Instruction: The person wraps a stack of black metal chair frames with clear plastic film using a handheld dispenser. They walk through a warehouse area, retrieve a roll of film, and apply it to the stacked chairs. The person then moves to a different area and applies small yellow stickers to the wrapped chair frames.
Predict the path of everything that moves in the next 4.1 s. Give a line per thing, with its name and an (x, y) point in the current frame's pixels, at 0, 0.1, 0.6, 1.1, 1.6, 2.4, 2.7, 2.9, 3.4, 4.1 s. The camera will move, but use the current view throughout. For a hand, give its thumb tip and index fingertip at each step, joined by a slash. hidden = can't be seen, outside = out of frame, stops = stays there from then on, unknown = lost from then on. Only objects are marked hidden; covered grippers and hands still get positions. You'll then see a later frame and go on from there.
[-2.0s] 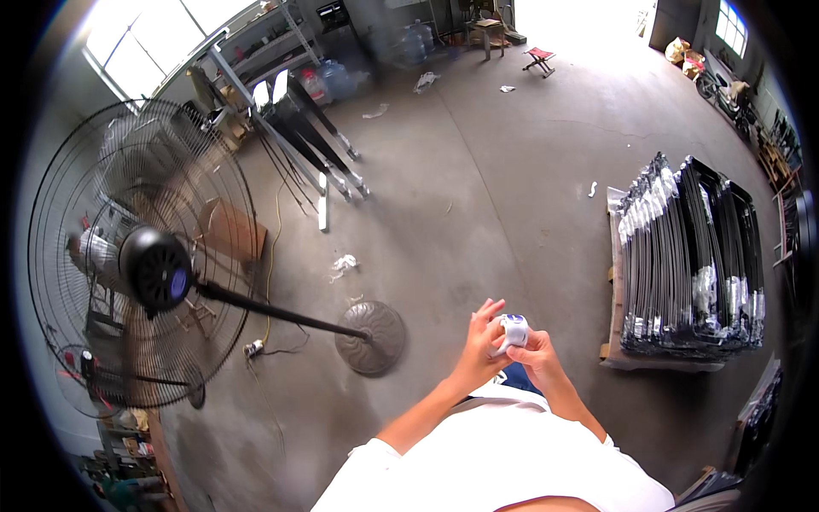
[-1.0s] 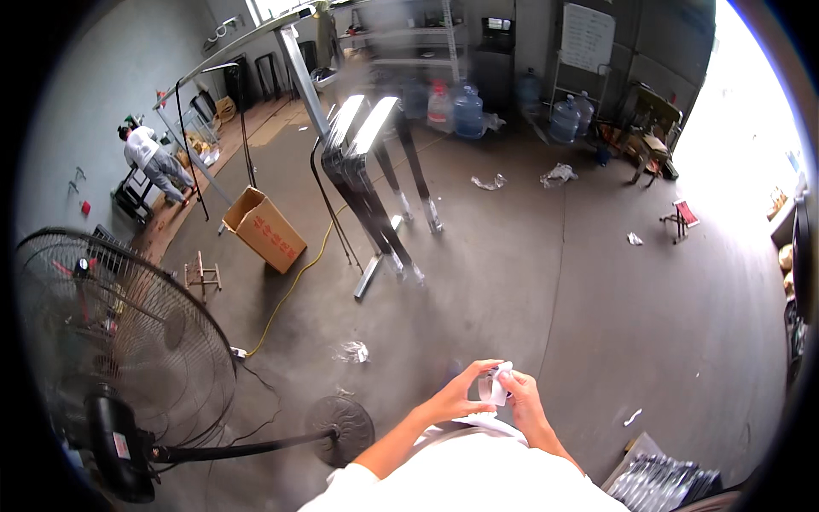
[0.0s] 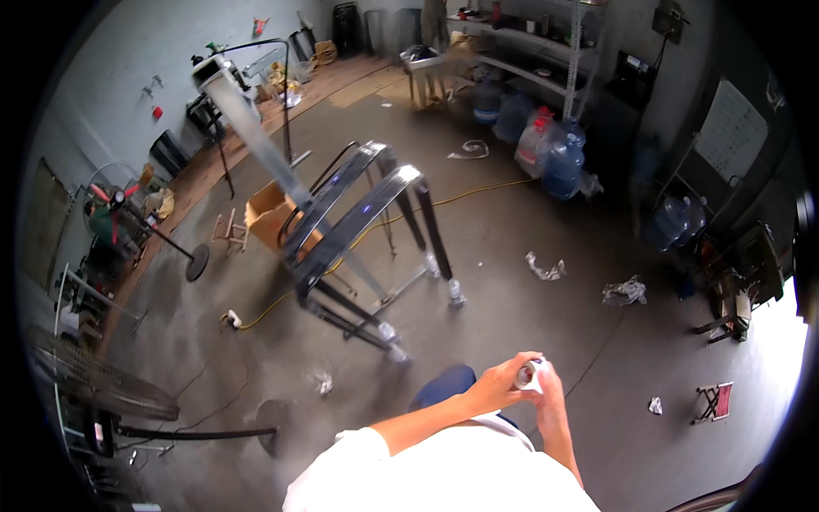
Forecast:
small white sticker roll: (531, 375) (529, 344) (542, 205) (530, 127) (508, 90) (498, 52) (517, 47) (533, 45) (521, 29) (503, 8)
left hand: (532, 395)/(537, 356) (532, 361)/(539, 324) (542, 206)/(548, 190) (533, 124)/(533, 117) (510, 94)/(512, 86) (500, 56)/(499, 55) (497, 47)/(498, 47) (500, 48)/(501, 49) (489, 52)/(489, 53) (481, 38)/(482, 41)
right hand: (543, 370)/(528, 362) (538, 338)/(528, 335) (548, 203)/(542, 206) (538, 122)/(535, 128) (513, 90)/(511, 89) (501, 55)/(499, 58) (516, 49)/(519, 51) (530, 45)/(533, 44) (512, 33)/(513, 30) (483, 15)/(482, 11)

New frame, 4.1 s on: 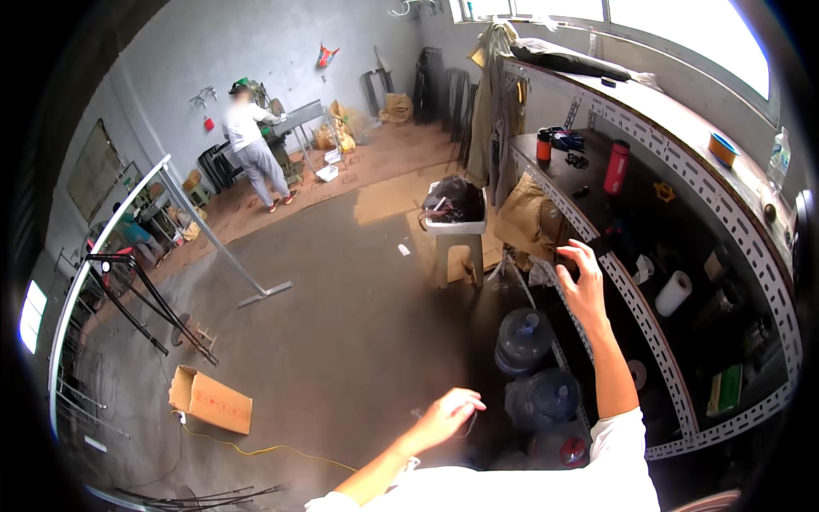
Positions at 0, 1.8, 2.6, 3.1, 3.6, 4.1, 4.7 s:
left hand: (471, 406)/(479, 405) outside unknown
right hand: (565, 268)/(568, 251) (105, 476)/(109, 477) outside unknown

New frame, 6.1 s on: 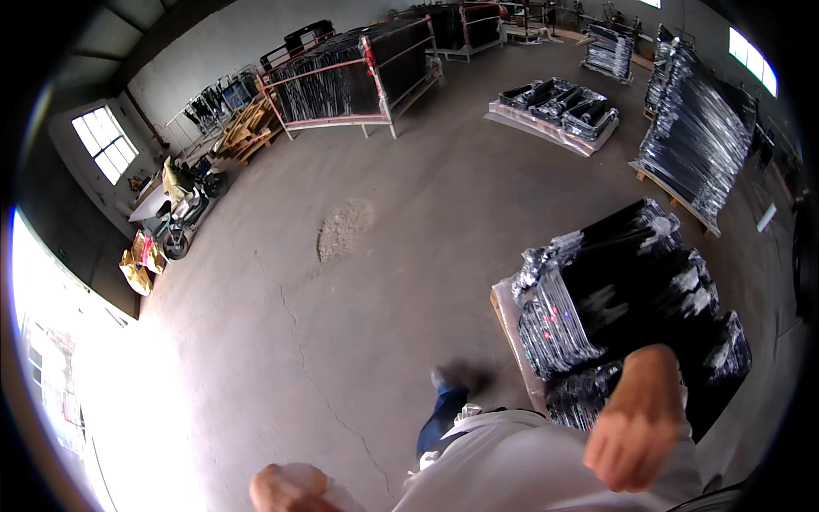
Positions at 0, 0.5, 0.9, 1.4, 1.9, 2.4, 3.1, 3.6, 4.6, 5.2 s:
left hand: outside (292, 205)/(311, 202) (402, 176)/(408, 177) (415, 136)/(419, 139) (409, 103)/(411, 105) (417, 80)/(418, 83) (398, 86)/(397, 89) (411, 29)/(411, 26) (442, 42)/(442, 42) (462, 38)/(463, 39)
right hand: (645, 481)/(638, 475) (500, 143)/(478, 159) (446, 175)/(443, 177) (434, 126)/(433, 129) (426, 97)/(424, 100) (444, 71)/(443, 74) (434, 63)/(434, 66) (450, 56)/(450, 58) (466, 36)/(466, 38) (486, 35)/(485, 36)

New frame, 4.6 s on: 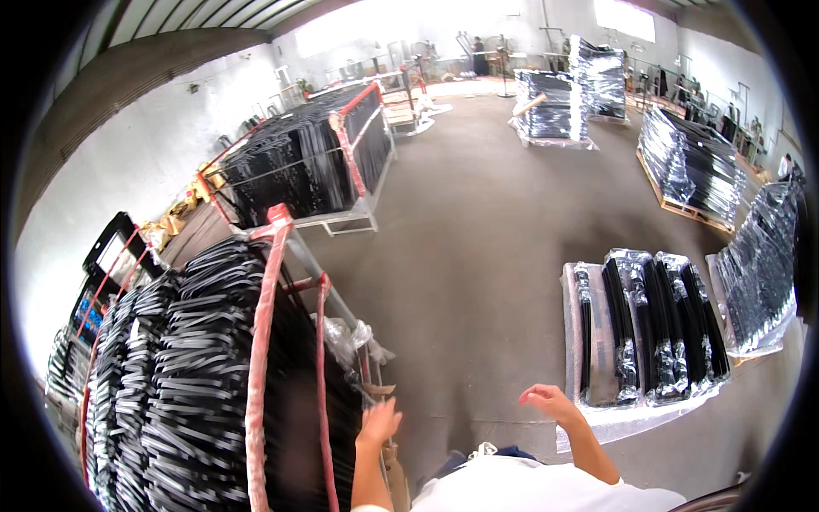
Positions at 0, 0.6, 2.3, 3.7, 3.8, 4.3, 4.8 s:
left hand: (399, 415)/(391, 400) (419, 304)/(418, 296) (215, 255)/(207, 260) (213, 256)/(210, 261) stops
right hand: (529, 399)/(522, 401) (503, 267)/(499, 269) (256, 223)/(245, 235) (202, 266)/(200, 264) (201, 267)/(201, 264) (190, 261)/(187, 262) (178, 277)/(168, 281)

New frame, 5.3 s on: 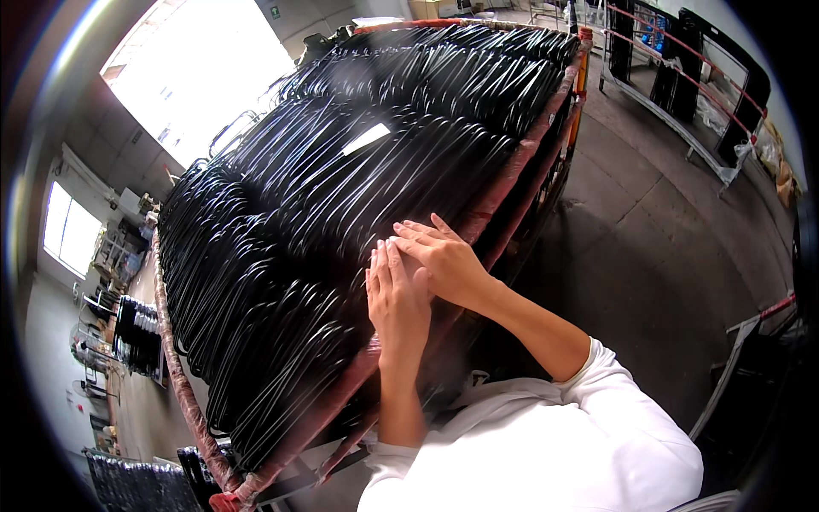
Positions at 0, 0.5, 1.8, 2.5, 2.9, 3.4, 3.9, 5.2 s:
left hand: (423, 269)/(391, 244) (413, 270)/(389, 246) (625, 150)/(645, 146) (628, 76)/(624, 70) (594, 62)/(584, 49) (561, 41)/(544, 34) (550, 47)/(532, 47) (549, 46)/(533, 46)
right hand: (415, 263)/(399, 236) (402, 262)/(392, 238) (676, 261)/(671, 247) (627, 96)/(627, 83) (592, 61)/(588, 52) (561, 40)/(552, 32) (543, 48)/(529, 43) (548, 48)/(533, 42)

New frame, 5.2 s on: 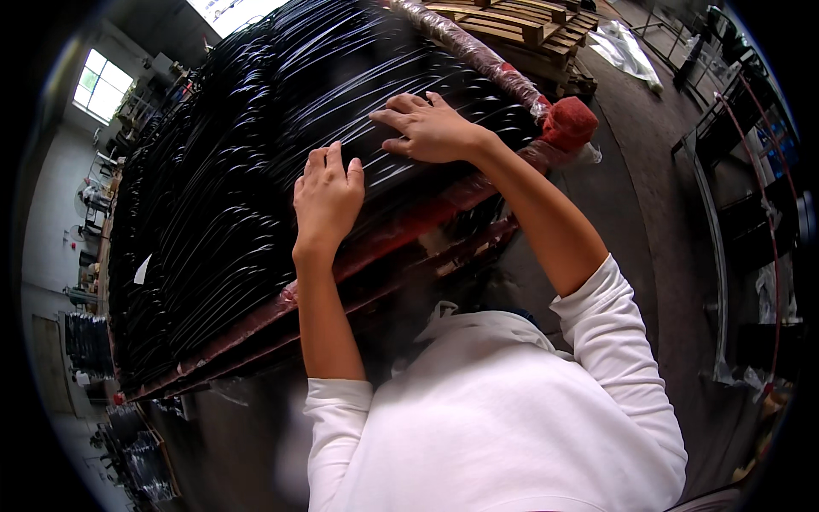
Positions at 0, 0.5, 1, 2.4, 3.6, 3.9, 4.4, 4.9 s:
right hand: (384, 145)/(376, 113) (383, 139)/(379, 115) (377, 152)/(381, 113) (378, 162)/(379, 115) (397, 145)/(388, 110) (400, 136)/(390, 109) (400, 128)/(392, 107) (395, 128)/(383, 106)

